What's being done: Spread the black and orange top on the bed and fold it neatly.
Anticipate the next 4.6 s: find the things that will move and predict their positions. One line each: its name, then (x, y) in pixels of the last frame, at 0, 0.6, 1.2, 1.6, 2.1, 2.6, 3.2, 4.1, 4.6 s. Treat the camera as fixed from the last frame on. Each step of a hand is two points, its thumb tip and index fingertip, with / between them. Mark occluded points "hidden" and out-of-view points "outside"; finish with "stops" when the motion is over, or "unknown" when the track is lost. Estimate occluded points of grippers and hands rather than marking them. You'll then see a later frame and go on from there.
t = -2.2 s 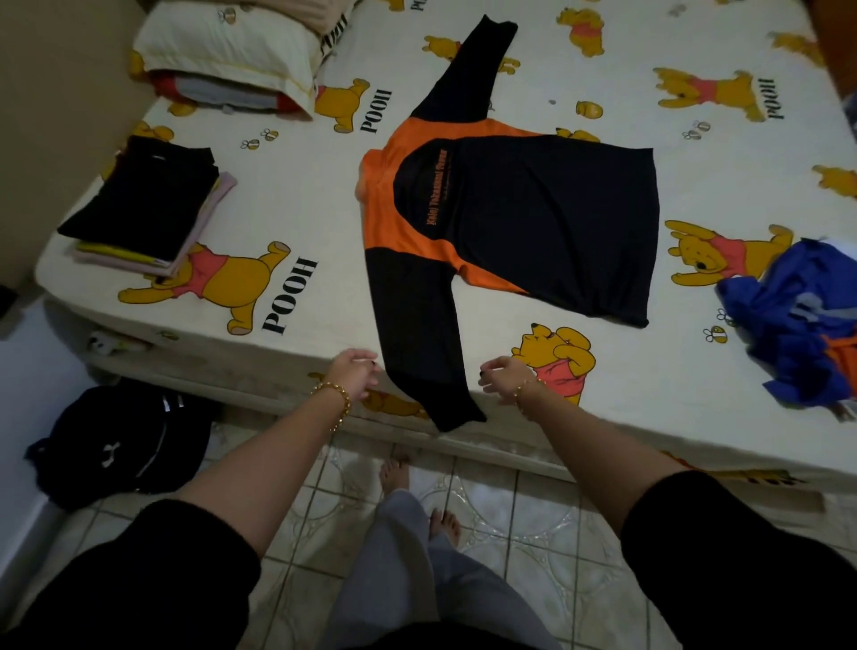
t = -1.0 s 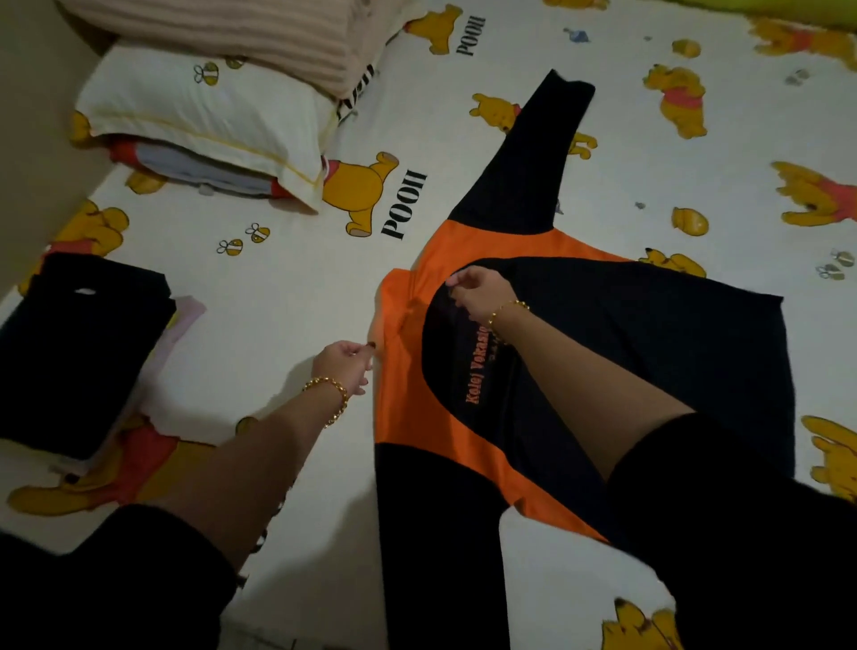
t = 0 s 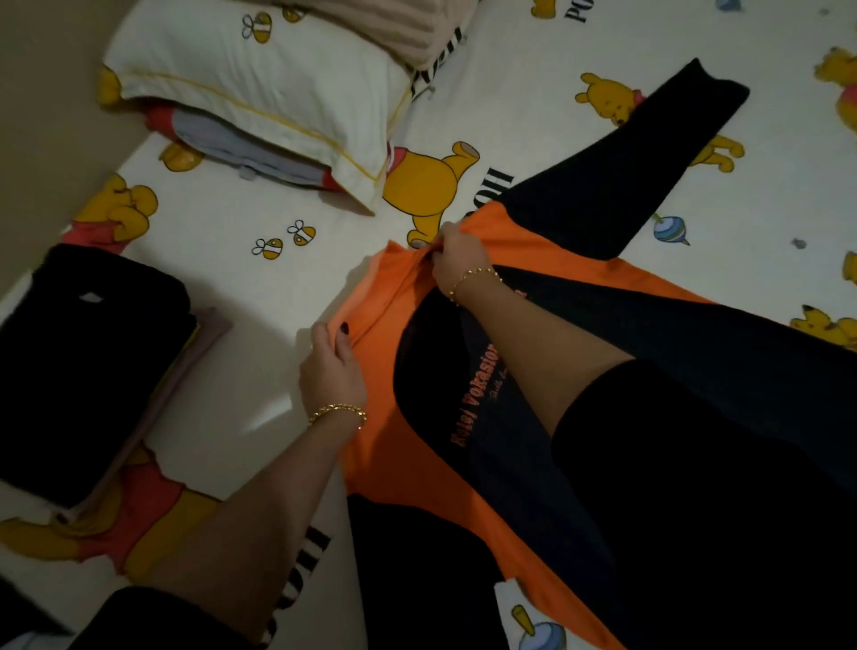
black and orange long-sleeved polo top: (596, 415) (595, 450) (595, 450) (595, 450) (595, 450) (607, 441) (632, 424) (627, 393) (603, 204)
left hand: (339, 329)/(336, 345) (450, 445)/(444, 431) (572, 625)/(575, 607) outside/(590, 641) (667, 408)/(659, 407) (659, 299)/(646, 283) (681, 316)/(677, 293) (622, 190)/(618, 172) (637, 107)/(616, 99)
right hand: (442, 252)/(440, 242) (547, 412)/(536, 385) outside outside (852, 488)/(849, 476) outside (836, 374)/(856, 356) (735, 215)/(747, 199) (723, 88)/(751, 100)

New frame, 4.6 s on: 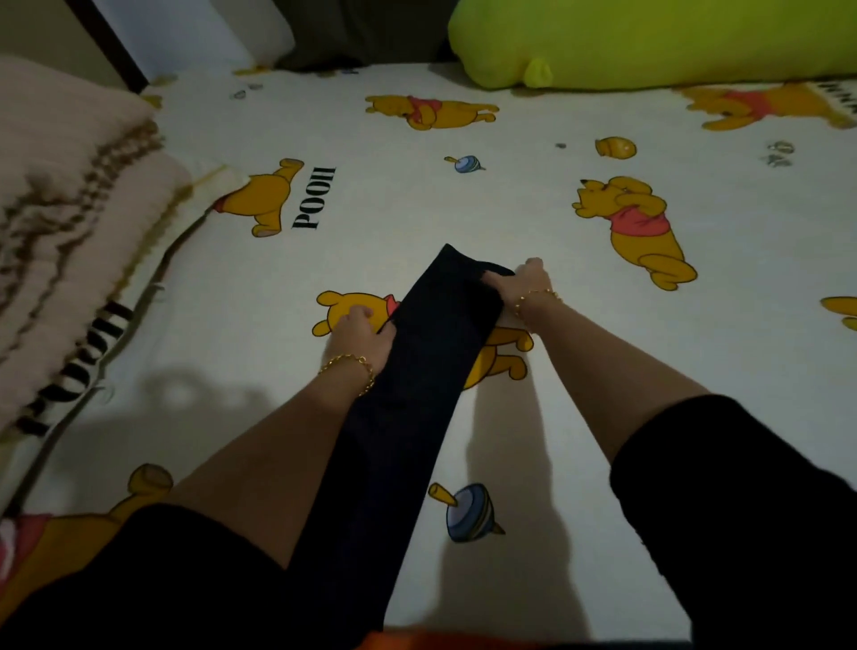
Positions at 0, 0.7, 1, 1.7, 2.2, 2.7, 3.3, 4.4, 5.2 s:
black and orange long-sleeved polo top: (388, 469) (392, 470) outside outside outside outside outside outside outside
left hand: (392, 322)/(371, 312) (386, 317)/(375, 320) (265, 432)/(255, 440) outside outside unknown
right hand: (481, 272)/(523, 267) (479, 289)/(511, 278) (460, 371)/(479, 357) outside outside outside outside outside outside

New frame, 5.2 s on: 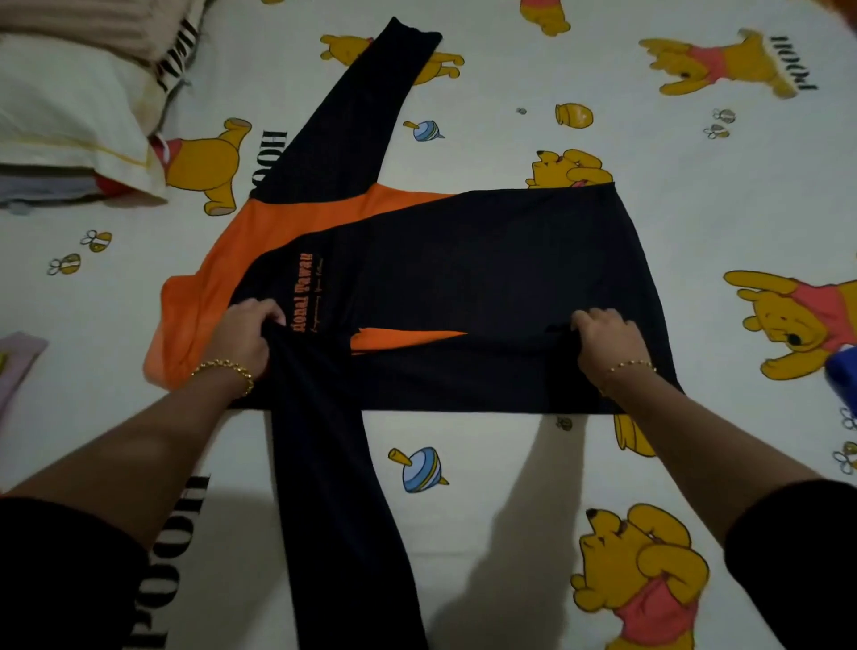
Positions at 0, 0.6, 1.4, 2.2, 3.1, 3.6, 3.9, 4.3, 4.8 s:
black and orange long-sleeved polo top: (415, 302) (413, 298) (414, 295) (398, 295) (414, 297) (419, 295) (425, 295) (425, 295) (413, 311)
left hand: (245, 336)/(278, 326) (246, 341)/(262, 314) (325, 319)/(329, 307) (321, 291)/(318, 298) (374, 295)/(376, 275) (456, 332)/(458, 305) (457, 362)/(452, 315) (338, 400)/(327, 348) (265, 407)/(321, 353)
right hand: (588, 341)/(578, 320) (503, 328)/(499, 311) (357, 344)/(360, 359) (506, 365)/(513, 374) (596, 302)/(589, 285) (635, 304)/(631, 295) (609, 318)/(607, 289) (538, 371)/(532, 325) (589, 389)/(579, 345)

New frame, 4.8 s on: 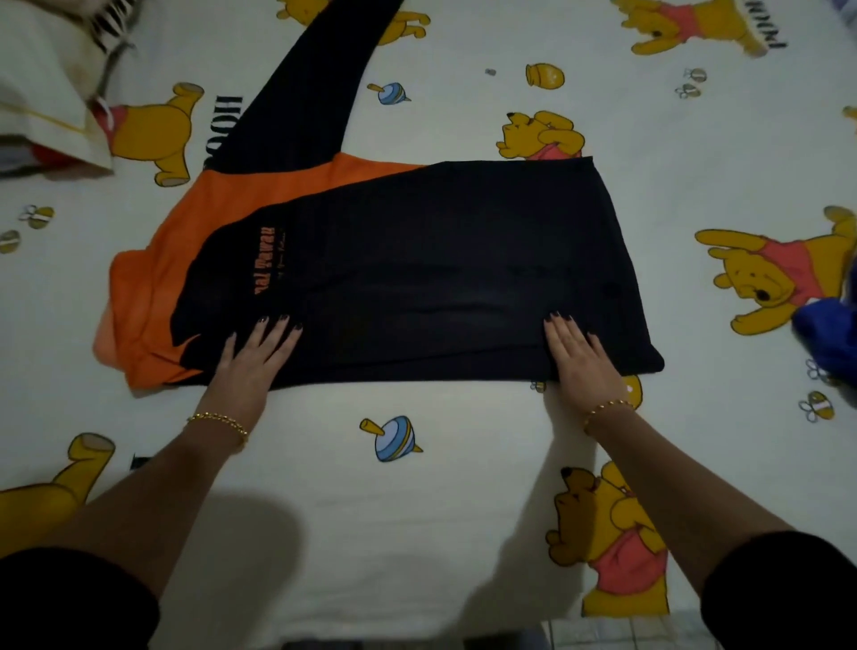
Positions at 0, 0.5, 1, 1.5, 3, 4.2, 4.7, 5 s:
black and orange long-sleeved polo top: (382, 281) (387, 397) (392, 395) (392, 395) (392, 447) (398, 445) (398, 445) (350, 440)
left hand: (228, 388)/(287, 330) (208, 551)/(277, 469) (294, 457)/(310, 431) (313, 300)/(348, 250) (361, 397)/(348, 391) (384, 432)/(379, 388) (235, 368)/(232, 338) (191, 365)/(189, 327)
right hand: (565, 356)/(554, 312) (597, 498)/(580, 436) (536, 445)/(530, 382) (540, 285)/(523, 241) (574, 386)/(583, 382) (580, 415)/(595, 376) (337, 334)/(327, 297) (242, 314)/(206, 282)

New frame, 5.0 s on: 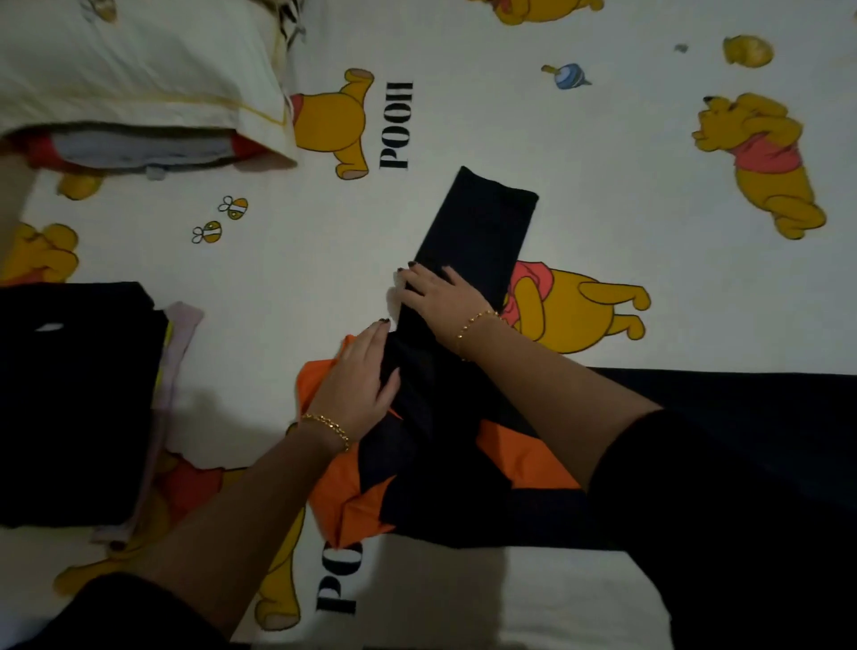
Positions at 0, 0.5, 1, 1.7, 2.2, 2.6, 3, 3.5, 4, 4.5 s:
black and orange long-sleeved polo top: (569, 456) (590, 455) (614, 459) (606, 460) (593, 457) (588, 455) (588, 455) (578, 455) (660, 485) (604, 471)
left hand: (399, 364)/(386, 323) (451, 327)/(447, 325) (496, 389)/(493, 370) (488, 513)/(485, 506) (503, 412)/(483, 400) (537, 431)/(526, 390) (556, 469)/(551, 418) (661, 482)/(638, 428) (749, 484)/(756, 487) (749, 468)/(727, 451)
right hand: (432, 312)/(398, 279) (521, 326)/(525, 315) (750, 384)/(740, 362) (776, 505)/(757, 467) (781, 423)/(788, 409) (712, 439)/(723, 397) (697, 456)/(709, 405) (798, 446)/outside outside outside/(852, 427)

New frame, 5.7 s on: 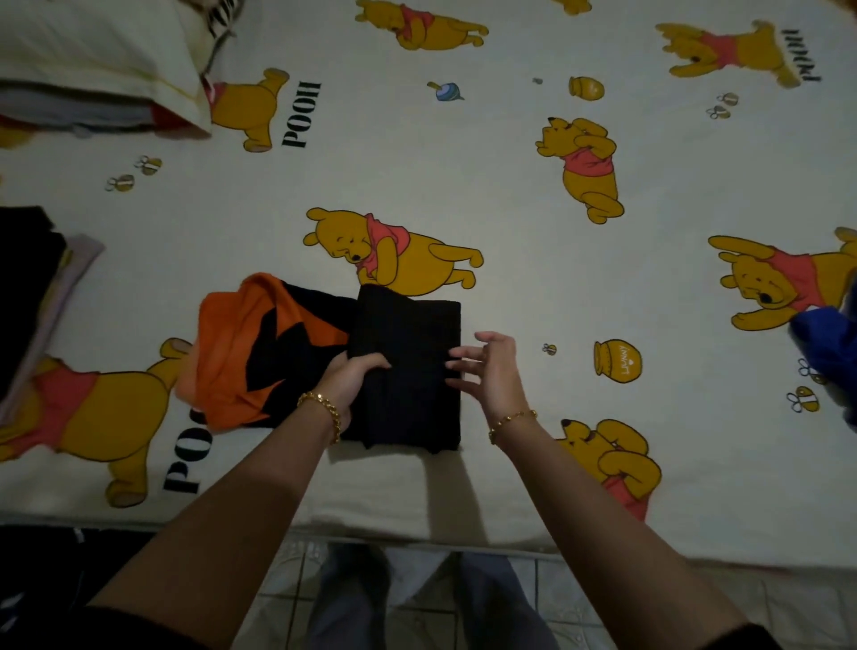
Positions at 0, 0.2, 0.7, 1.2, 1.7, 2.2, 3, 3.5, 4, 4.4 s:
black and orange long-sleeved polo top: (335, 365) (323, 362) (308, 361) (394, 249) (440, 256) (440, 272) (440, 357) (439, 357) (438, 347) (439, 349)
left hand: (393, 366)/(388, 351) (302, 360)/(305, 337) (265, 349)/(254, 331) (352, 309)/(338, 292) (353, 331)/(359, 309) (394, 318)/(388, 332) (371, 344)/(364, 368) (380, 273)/(383, 284) (401, 243)/(401, 233) (434, 238)/(420, 260)
right hand: (486, 344)/(475, 336) (421, 354)/(441, 348) (346, 348)/(370, 353) (417, 226)/(431, 199) (449, 330)/(435, 300) (502, 307)/(504, 312) (512, 345)/(513, 371) (521, 288)/(522, 294) (497, 250)/(506, 252) (493, 251)/(496, 264)

